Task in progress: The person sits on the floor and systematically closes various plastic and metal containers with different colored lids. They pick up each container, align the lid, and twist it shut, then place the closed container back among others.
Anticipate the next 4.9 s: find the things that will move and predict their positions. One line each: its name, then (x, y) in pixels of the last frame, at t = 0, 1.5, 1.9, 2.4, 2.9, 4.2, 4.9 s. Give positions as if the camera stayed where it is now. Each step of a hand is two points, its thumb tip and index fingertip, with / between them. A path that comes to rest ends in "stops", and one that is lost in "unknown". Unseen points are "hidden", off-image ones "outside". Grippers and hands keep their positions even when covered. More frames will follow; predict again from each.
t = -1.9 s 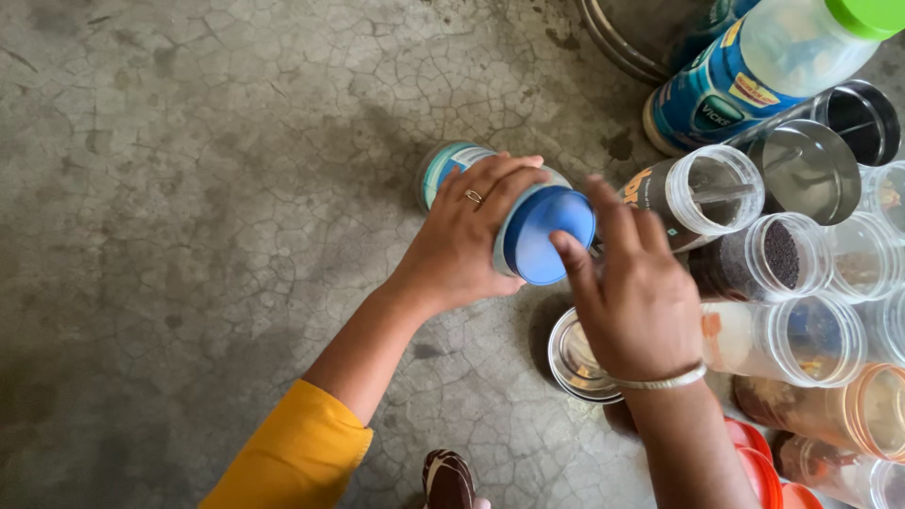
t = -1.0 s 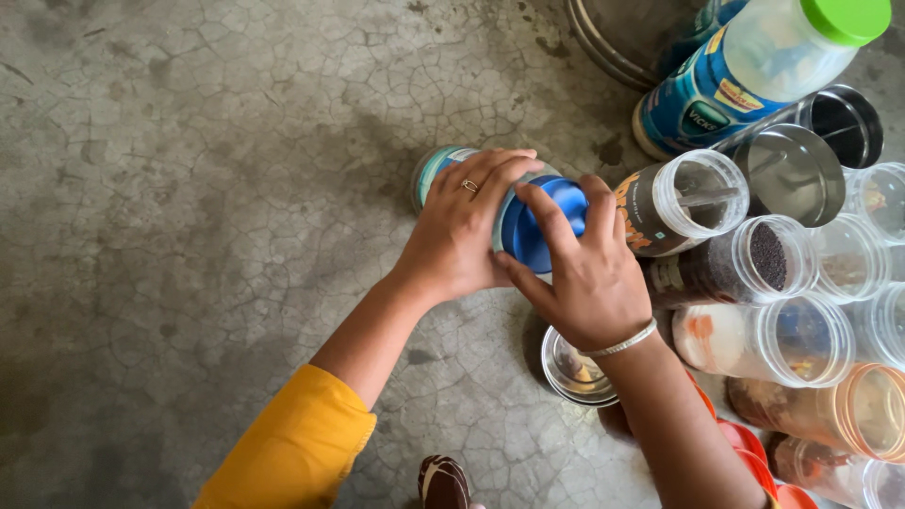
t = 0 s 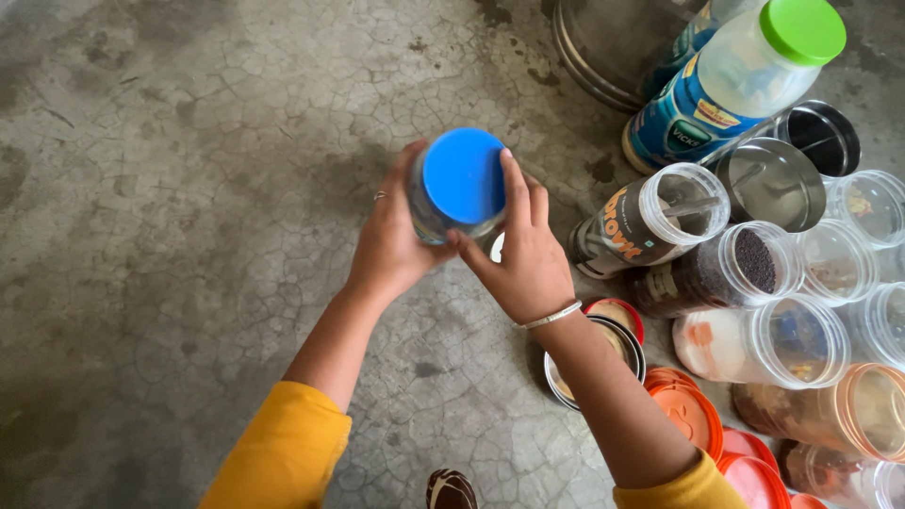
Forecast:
clear plastic jar with blue label: (452, 209) (649, 123) (652, 149) stops
blue plastic lid: (465, 175) (689, 89) (707, 106) stops
clear plastic jar with dark label: (648, 222) (648, 222) (646, 210) (630, 220) (595, 241) (601, 273) (612, 280)
white lid with orange sticker: (501, 249) (501, 249) (501, 249) (512, 245) (515, 190) (645, 266) (653, 271)
left hand: (470, 235)/(417, 139) (628, 161)/(630, 83) (576, 198)/(584, 158) (510, 283)/(524, 210) (505, 184)/(479, 167) (606, 312)/(603, 211) (609, 317)/(615, 211)
right hand: (450, 240)/(511, 150) (687, 121)/(688, 104) (672, 173)/(693, 146) (623, 227)/(692, 156) (589, 255)/(644, 177) (589, 298)/(618, 210) (584, 293)/(637, 218)

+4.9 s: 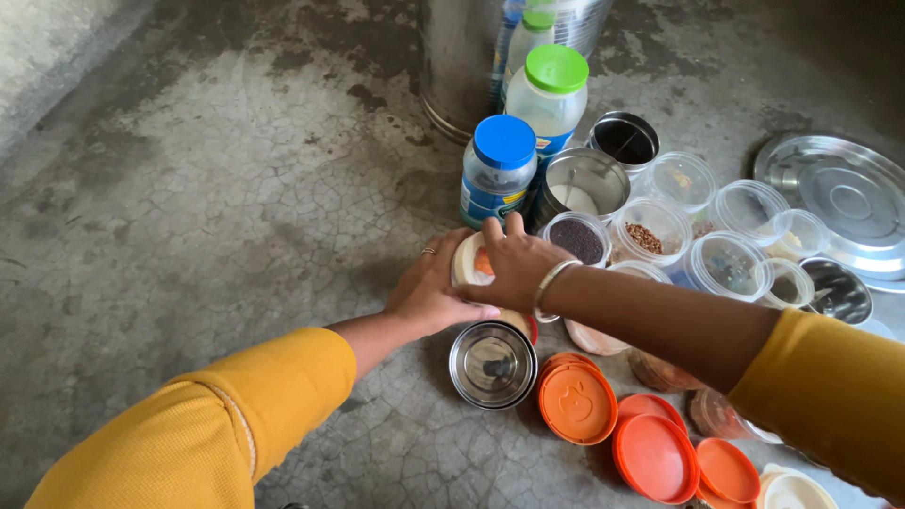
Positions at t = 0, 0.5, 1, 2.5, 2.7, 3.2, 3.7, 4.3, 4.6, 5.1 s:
white lid with orange sticker: (482, 264) (485, 276) (489, 282) (496, 272) stops
left hand: (490, 314)/(469, 230) (492, 319)/(482, 237) (490, 326)/(487, 239) (499, 319)/(492, 232) (496, 317)/(492, 232) (491, 327)/(494, 236) (491, 316)/(493, 233) (494, 317)/(494, 229) (490, 320)/(505, 246) (489, 322)/(495, 232)
right hand: (459, 300)/(490, 230) (496, 302)/(452, 284) (508, 289)/(461, 304) (525, 292)/(462, 286) (511, 320)/(475, 247) (524, 293)/(465, 275) (536, 301)/(457, 285) (511, 299)/(461, 261) (521, 318)/(465, 245) (528, 316)/(460, 253)

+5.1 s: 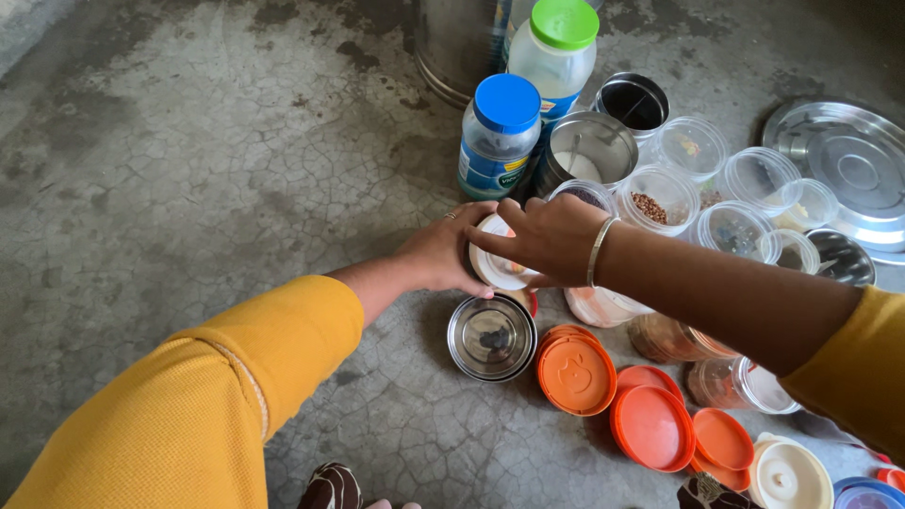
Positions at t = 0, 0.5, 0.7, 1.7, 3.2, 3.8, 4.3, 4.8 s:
clear plastic jar with dark label: (495, 266) (494, 268) (487, 257) (477, 211) (474, 224) stops
white lid with orange sticker: (505, 252) (503, 255) (491, 235) (482, 173) (480, 189) stops
smaller steel lid: (491, 336) (491, 336) (491, 336) (491, 336) (479, 310) (487, 289) (575, 195) (639, 130)
left hand: (489, 300)/(497, 206) (485, 298)/(499, 208) (486, 283)/(486, 195) (497, 223)/(448, 156) (463, 302)/(459, 285) (468, 284)/(452, 266) (568, 211)/(548, 193) (615, 175)/(596, 148)
right hand: (530, 294)/(462, 227) (514, 298)/(481, 216) (493, 281)/(490, 189) (486, 229)/(490, 230) (504, 318)/(510, 301) (522, 274)/(515, 263) (622, 188)/(619, 178) (691, 89)/(680, 76)

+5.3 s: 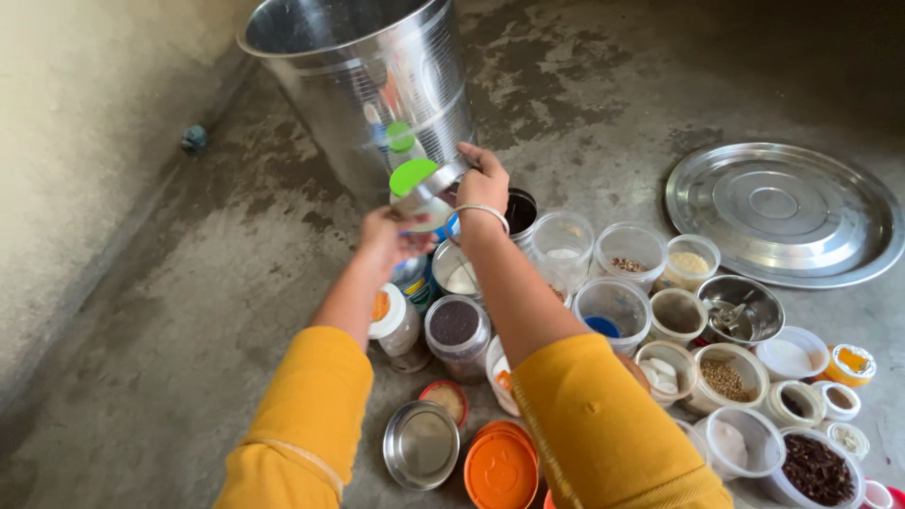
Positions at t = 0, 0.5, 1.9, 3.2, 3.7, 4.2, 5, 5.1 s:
smaller steel lid: (430, 189) (460, 195) (492, 196) (487, 201) (488, 197) (487, 200) (478, 203) (479, 202)
left hand: (412, 220)/(420, 210) (437, 177)/(440, 185) (478, 199)/(464, 193) (473, 201)/(472, 203) (479, 206)/(469, 198) (482, 209)/(469, 195) (479, 229)/(475, 222) (483, 229)/(472, 211)
right hand: (468, 170)/(456, 145) (492, 185)/(487, 193) (511, 205)/(531, 201) (497, 216)/(508, 204) (501, 215)/(517, 197) (493, 215)/(513, 202) (488, 227)/(500, 211) (489, 223)/(502, 210)

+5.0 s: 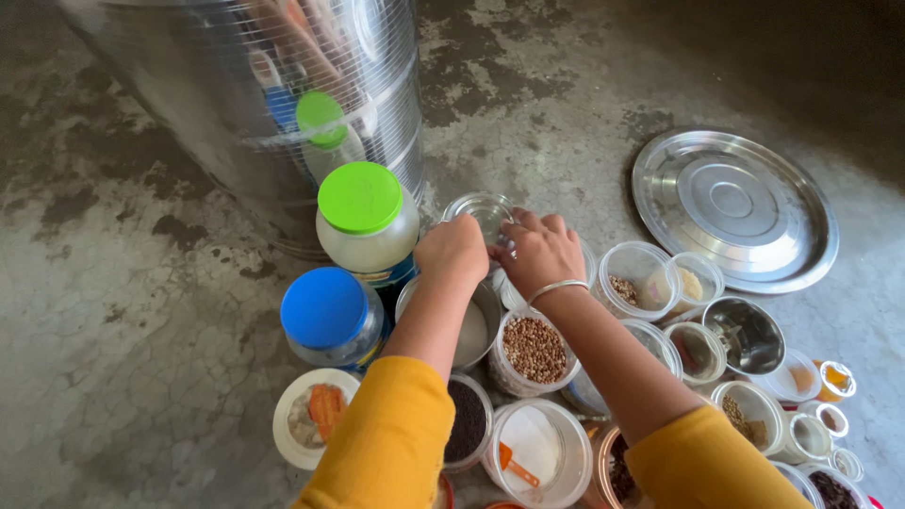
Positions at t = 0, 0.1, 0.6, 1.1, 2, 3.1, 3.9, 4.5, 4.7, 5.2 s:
larger steel lid: hidden hidden hidden outside outside outside outside (476, 306) (476, 274) (467, 281)
left hand: (477, 254)/(465, 240) (481, 252)/(458, 224) (482, 239)/(481, 211) (489, 253)/(479, 221) (394, 439)/(364, 370) outside outside (435, 290)/(427, 296) (426, 270)/(413, 259) (433, 272)/(426, 266)
right hand: (495, 254)/(505, 229) (493, 248)/(504, 227) (494, 248)/(491, 211) (513, 272)/(489, 221) (418, 422)/(374, 368) outside outside/(463, 478) (533, 313)/(535, 295) (518, 273)/(523, 256) (498, 277)/(503, 264)

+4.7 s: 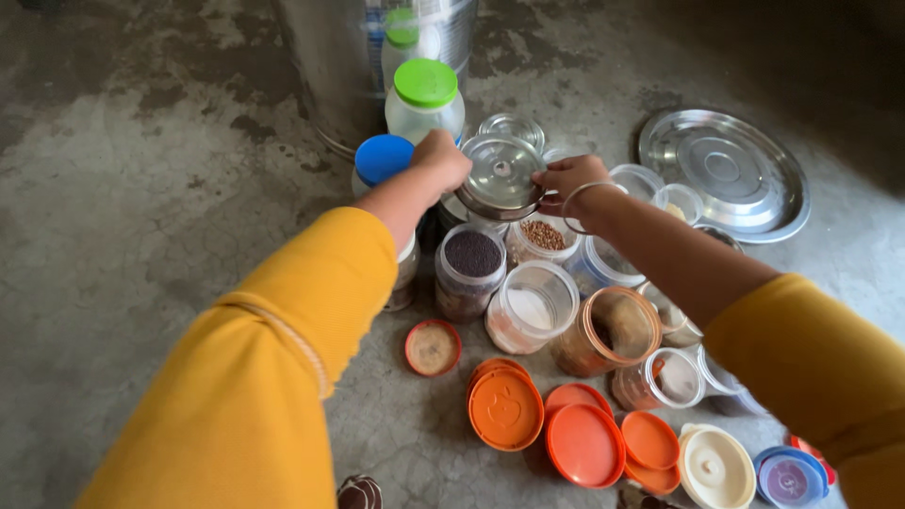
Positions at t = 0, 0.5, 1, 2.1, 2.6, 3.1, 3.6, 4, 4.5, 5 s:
larger steel lid: (501, 175) (490, 192) (486, 191) (477, 186) (479, 195) (481, 181) stops
red lid with cream liner: (431, 346) (431, 346) (431, 346) (431, 346) (431, 346) (431, 346) (431, 346) (437, 344) (457, 347) (458, 317)
left hand: (463, 164)/(453, 158) (465, 175)/(459, 174) (458, 180)/(455, 181) (444, 219)/(465, 181) (439, 223)/(472, 188) (440, 221)/(454, 214) (403, 341)/(407, 333) (384, 378)/(395, 373) (436, 357)/(438, 342) (453, 290)/(444, 285)
right hand: (534, 174)/(538, 169) (515, 193)/(520, 188) (511, 202)/(517, 174) (514, 231)/(486, 180) (512, 227)/(479, 192) (516, 251)/(498, 218) (457, 358)/(438, 341) (448, 376)/(444, 370) (471, 339)/(475, 328) (431, 356)/(467, 279)

